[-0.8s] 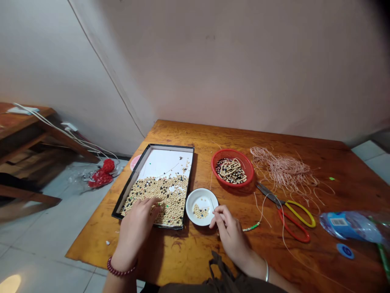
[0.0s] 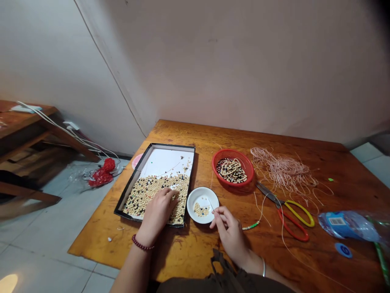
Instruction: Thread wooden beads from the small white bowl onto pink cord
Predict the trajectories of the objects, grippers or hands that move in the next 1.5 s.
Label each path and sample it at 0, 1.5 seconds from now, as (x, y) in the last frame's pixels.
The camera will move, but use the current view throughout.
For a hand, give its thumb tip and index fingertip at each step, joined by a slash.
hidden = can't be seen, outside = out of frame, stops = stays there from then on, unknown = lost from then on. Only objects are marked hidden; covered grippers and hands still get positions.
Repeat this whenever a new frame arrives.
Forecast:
left hand: (178, 199)/(179, 194) (174, 198)/(173, 200)
right hand: (215, 215)/(212, 217) (208, 218)/(206, 222)

